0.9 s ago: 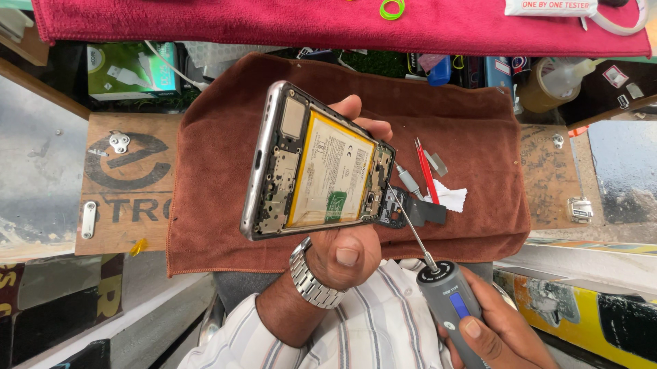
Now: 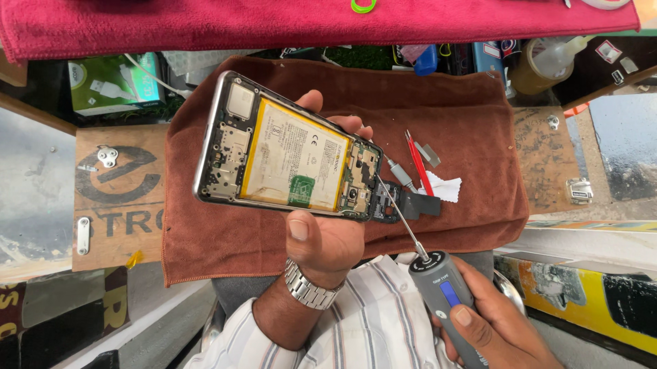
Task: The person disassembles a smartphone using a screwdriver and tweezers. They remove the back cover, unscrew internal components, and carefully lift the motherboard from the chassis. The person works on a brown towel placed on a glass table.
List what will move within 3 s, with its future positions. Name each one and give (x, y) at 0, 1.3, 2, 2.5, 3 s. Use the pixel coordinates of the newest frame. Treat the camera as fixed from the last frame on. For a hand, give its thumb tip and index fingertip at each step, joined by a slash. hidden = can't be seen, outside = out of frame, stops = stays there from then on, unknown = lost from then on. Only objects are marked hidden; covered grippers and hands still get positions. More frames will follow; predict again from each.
opened smartphone with exposed battery: (289, 152) (309, 130) (323, 132) (324, 132) (330, 128)
gray electric rotary tool: (445, 297) (454, 292) (473, 177) (486, 169) (486, 169)
left hand: (302, 218)/(291, 106) (246, 149)/(302, 83) (261, 121)/(323, 80) (269, 120)/(326, 83) (273, 113)/(333, 76)
right hand: (464, 301)/(444, 268) (474, 296)/(448, 261) (452, 191)/(477, 149) (452, 185)/(457, 179) unknown

